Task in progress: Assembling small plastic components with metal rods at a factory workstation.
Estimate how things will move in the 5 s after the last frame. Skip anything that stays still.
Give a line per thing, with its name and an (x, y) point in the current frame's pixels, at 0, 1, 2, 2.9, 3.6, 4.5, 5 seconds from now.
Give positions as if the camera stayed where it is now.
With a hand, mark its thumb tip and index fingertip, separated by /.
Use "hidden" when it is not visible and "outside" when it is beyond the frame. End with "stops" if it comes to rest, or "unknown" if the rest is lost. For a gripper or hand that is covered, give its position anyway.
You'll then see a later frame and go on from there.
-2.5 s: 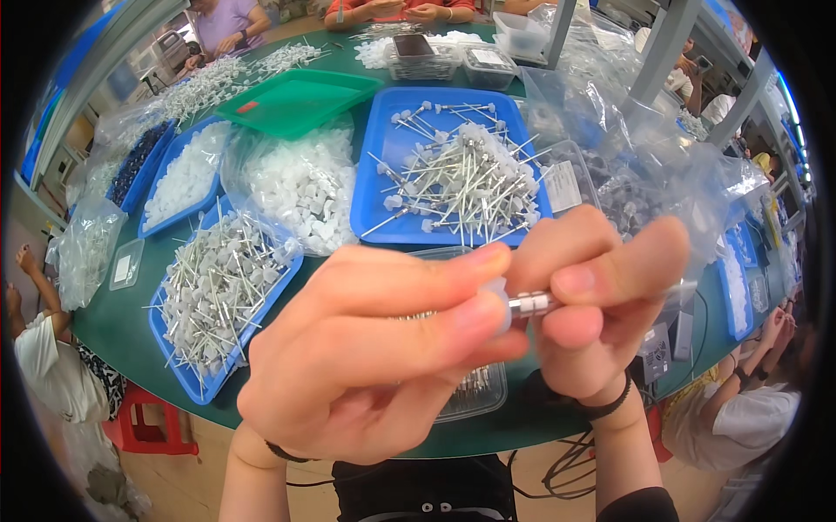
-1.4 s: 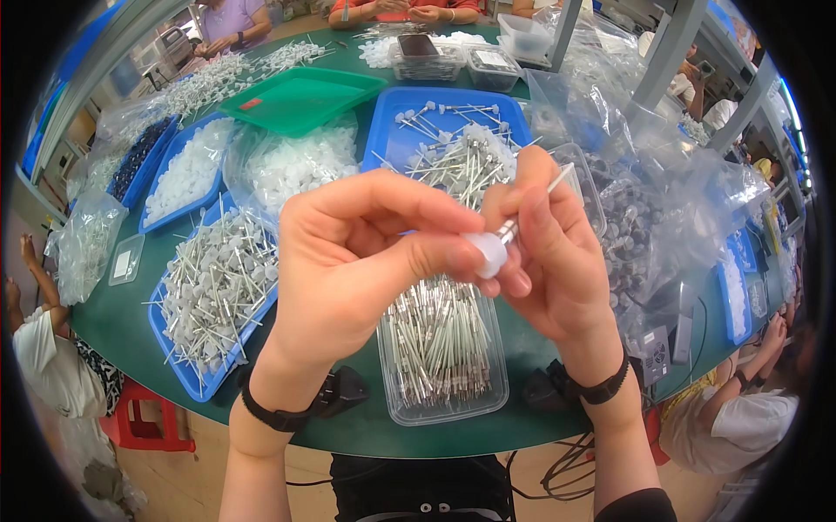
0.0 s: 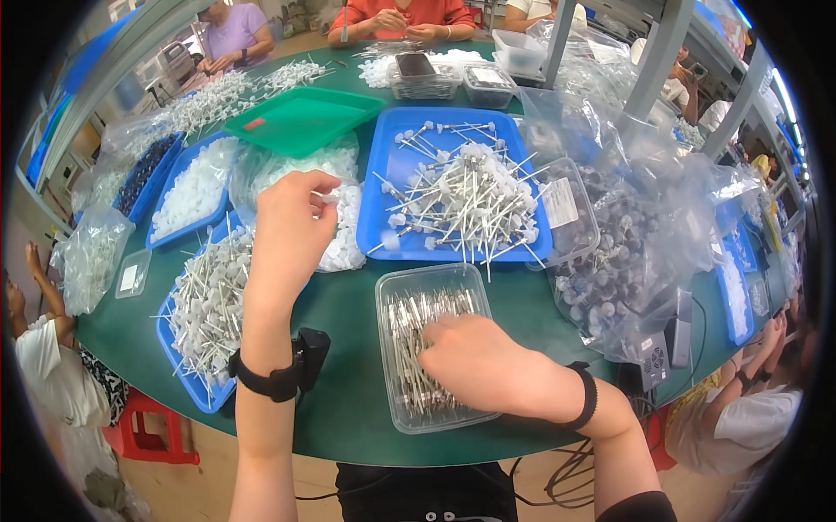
white plastic cap: (332, 197) (453, 271) (483, 314) (513, 337) (506, 327) (513, 344) (511, 344)
thin rod with metal tip: hidden (614, 220) (615, 255) (639, 335) (622, 317) (630, 325) (627, 337)
left hand: (332, 200)/(337, 184) (455, 290)/(457, 236) (496, 349)/(493, 267) (536, 389)/(491, 294) (530, 386)/(492, 284) (539, 355)/(510, 312) (506, 357)/(503, 320)
right hand: (456, 373)/(447, 364) (577, 227)/(522, 186) (589, 274)/(601, 236) (571, 428)/(619, 324) (559, 413)/(602, 314) (530, 387)/(592, 319) (511, 378)/(571, 331)

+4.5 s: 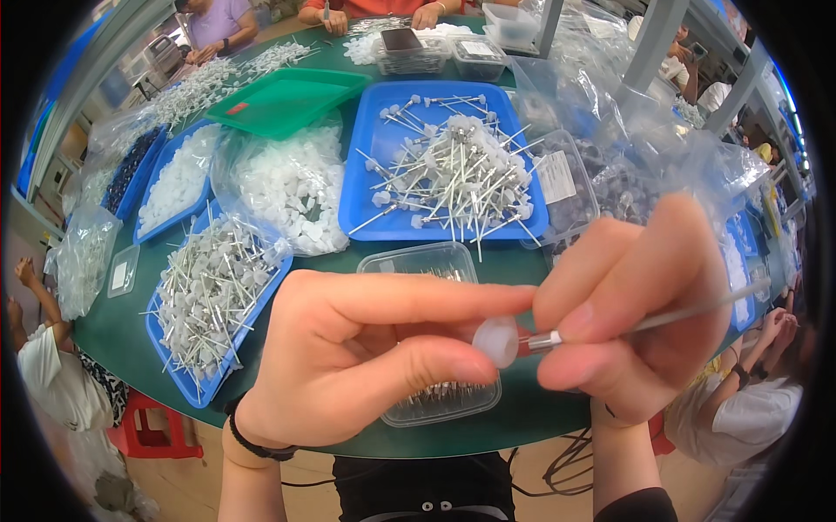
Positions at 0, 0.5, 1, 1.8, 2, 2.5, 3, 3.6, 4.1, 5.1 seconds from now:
white plastic cap: (496, 342) (496, 340) (482, 342) (471, 353) (481, 341) (477, 140) hidden hidden hidden hidden
thin rod with metal tip: (640, 324) (635, 334) (606, 330) (585, 305) (581, 267) (540, 139) hidden hidden hidden hidden
white plastic cap: hidden hidden hidden hidden hidden hidden hidden (381, 214) (428, 256) (480, 296)
left hand: (525, 362)/(495, 301) (489, 356)/(487, 310) (511, 423)/(465, 296) (490, 408)/(458, 288) (444, 389)/(458, 280) (350, 175)/(360, 171) (373, 274)/(365, 260) (383, 229)/(387, 209) (417, 281)/(427, 227) (481, 337)/(470, 263)
right hand: (515, 398)/(593, 315) (495, 381)/(567, 327) (537, 441)/(597, 314) (588, 395)/(588, 286) (627, 314)/(576, 250) (508, 149)/(508, 131) (449, 339)/(444, 316) (461, 323)/(453, 318) (470, 324)/(467, 305) (719, 185)/(610, 157)

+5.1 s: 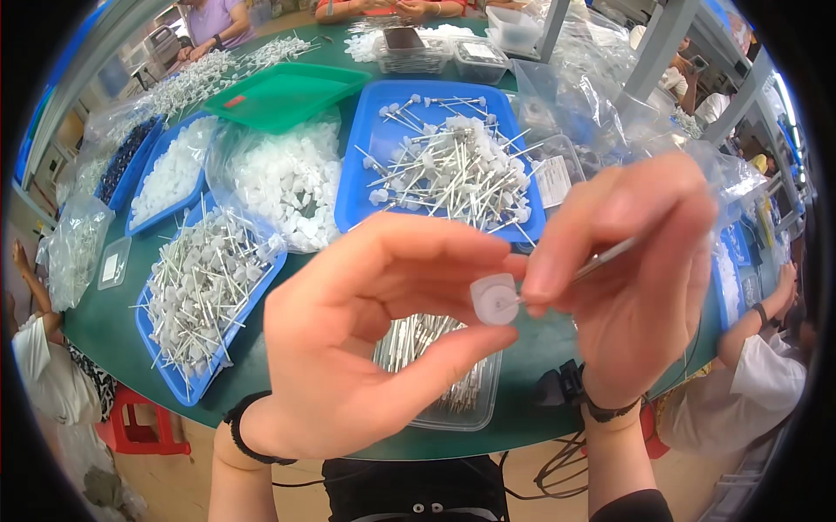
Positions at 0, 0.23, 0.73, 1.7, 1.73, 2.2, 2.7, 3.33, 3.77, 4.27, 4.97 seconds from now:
white plastic cap: (495, 299) (498, 313) (490, 317) (508, 330) (511, 331) (509, 329) (505, 334) (495, 336) (496, 339) (486, 360) (490, 338)
thin rod with metal tip: (601, 261) (635, 274) (662, 215) (670, 324) (672, 328) (670, 334) (659, 349) (646, 329) (630, 332) (608, 334) (593, 296)
left hand: (494, 341)/(487, 265) (491, 360)/(478, 273) (480, 363)/(491, 257) (530, 415)/(486, 270) (529, 419)/(486, 270) (539, 405)/(488, 269) (528, 375)/(480, 268) (515, 390)/(483, 290) (499, 379)/(478, 289) (474, 373)/(466, 316) (474, 409)/(477, 298)
right hand: (736, 199)/(639, 166) (685, 270)/(653, 230) (683, 230)/(671, 192) (639, 396)/(701, 279) (631, 400)/(701, 283) (587, 366)/(674, 313) (588, 385)/(647, 335) (558, 379)/(621, 342) (552, 410)/(634, 334) (538, 406)/(601, 339) (545, 376)/(598, 289)

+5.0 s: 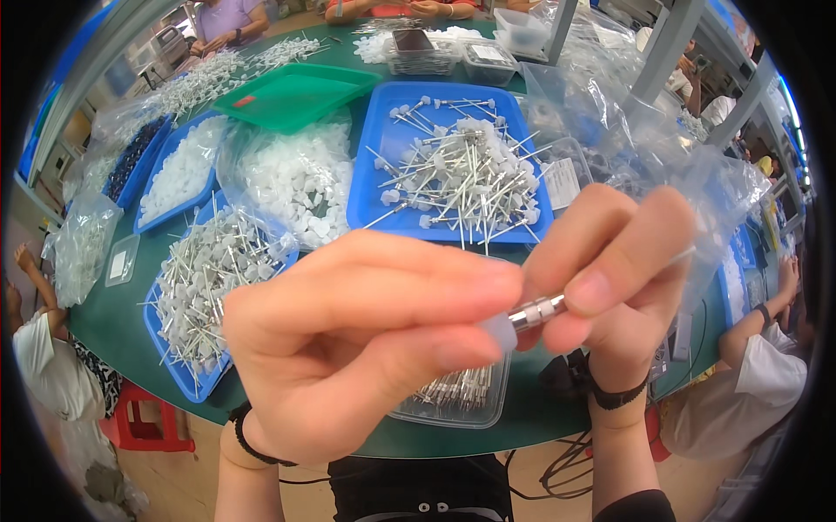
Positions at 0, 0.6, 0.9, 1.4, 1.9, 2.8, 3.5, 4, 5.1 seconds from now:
white plastic cap: (498, 331) (500, 310) (486, 303) hidden hidden hidden hidden hidden hidden
thin rod with metal tip: (594, 292) (573, 244) (544, 235) hidden hidden hidden hidden hidden hidden
white plastic cap: hidden hidden hidden hidden hidden (484, 307) (488, 331) stops
thin rod with metal tip: hidden hidden hidden hidden hidden (661, 291) (653, 330) (655, 335) (652, 327)
left hand: (483, 398)/(485, 294) (470, 305)/(484, 266) (444, 279)/(462, 248) (321, 201)/(317, 188) (315, 203)/(311, 195) (481, 348)/(457, 238) (510, 393)/(464, 269) (504, 394)/(464, 276) (503, 362)/(463, 277)
right hand: (550, 368)/(599, 285) (571, 279)/(567, 226) (539, 253)/(533, 222) (494, 217)/(478, 178) (408, 387)/(429, 373) (608, 310)/(652, 254) (565, 344)/(629, 314) (549, 375)/(622, 322) (528, 364)/(610, 283)

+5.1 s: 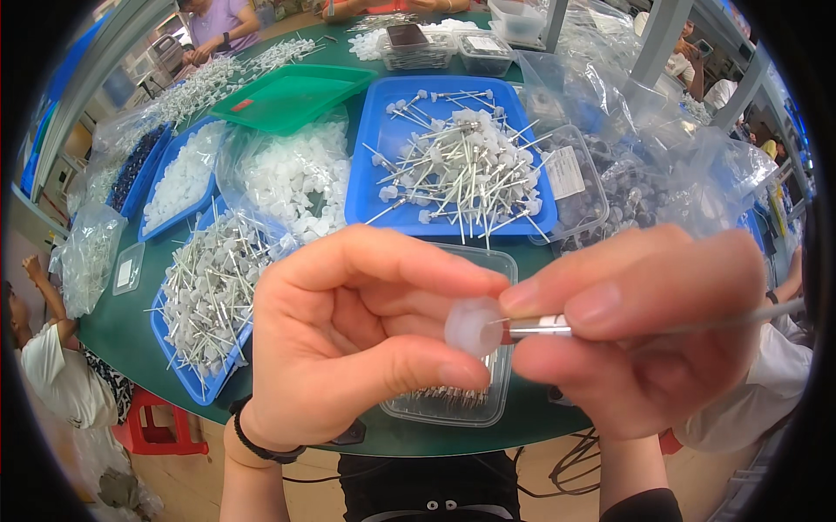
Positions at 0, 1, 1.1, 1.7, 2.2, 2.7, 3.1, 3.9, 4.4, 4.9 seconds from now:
white plastic cap: (473, 326) (479, 323) (476, 322) (480, 330) (476, 341) (479, 431) (473, 455) (474, 434) (474, 430) (484, 440)
thin rod with metal tip: (653, 324) (656, 318) (655, 313) (661, 325) (643, 337) (572, 490) (550, 517) (527, 507) (530, 499) (537, 501)
left hand: (487, 362)/(447, 272) (498, 365)/(461, 268) (496, 362)/(458, 267) (495, 368)/(459, 281) (487, 375)/(439, 296) (479, 439)/(420, 409) (444, 417)/(411, 435) (468, 471)/(421, 400) (466, 461)/(425, 396) (483, 434)/(433, 424)
right hand: (518, 363)/(603, 274) (524, 358)/(601, 291) (523, 358)/(598, 288) (519, 370)/(599, 299) (516, 395)/(597, 319) (476, 495)/(570, 495) (499, 513)/outside (500, 479)/(532, 511) (500, 465)/(525, 496) (490, 458)/(526, 496)

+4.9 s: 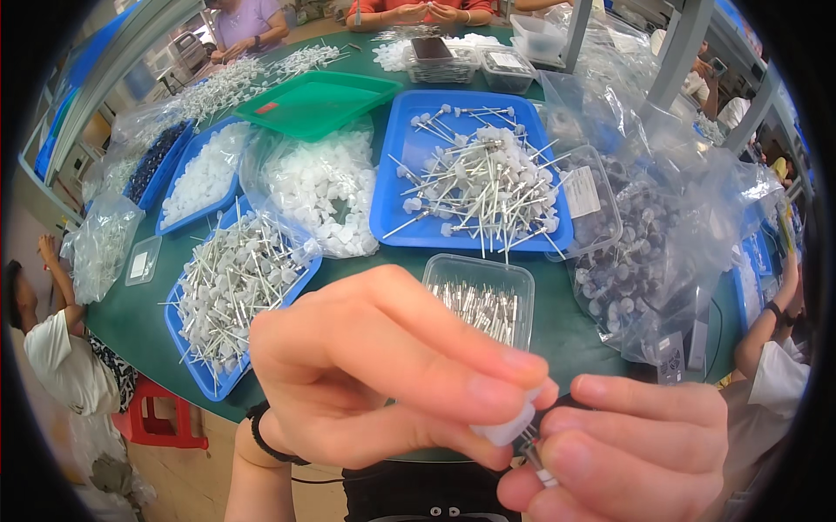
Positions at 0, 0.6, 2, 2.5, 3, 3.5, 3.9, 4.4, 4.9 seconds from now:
white plastic cap: (506, 422) (495, 392) (472, 336) hidden hidden hidden hidden hidden hidden
thin rod with metal tip: (549, 480) (616, 390) (538, 273) hidden hidden hidden hidden hidden hidden
white plastic cap: hidden hidden hidden hidden hidden (400, 236) (423, 231) (455, 288) (467, 315)
thin rod with metal tip: hidden hidden hidden hidden hidden (513, 274) (607, 217) (640, 244) (641, 269)
left hand: (504, 418)/(464, 405) (502, 430)/(454, 381) (423, 286)/(445, 261) (343, 217)/(341, 203) (319, 188)/(321, 180) (382, 216)/(409, 211) (424, 243)/(459, 199) (431, 255)/(507, 264) (434, 257)/(493, 292)
right hand: (507, 443)/(540, 473) (557, 437)/(597, 401) (531, 289)/(531, 265) (508, 218)/(508, 188) (474, 356)/(467, 353) (530, 298)/(491, 259) (600, 222)/(546, 212) (664, 264)/(587, 234) (553, 323)/(597, 266)

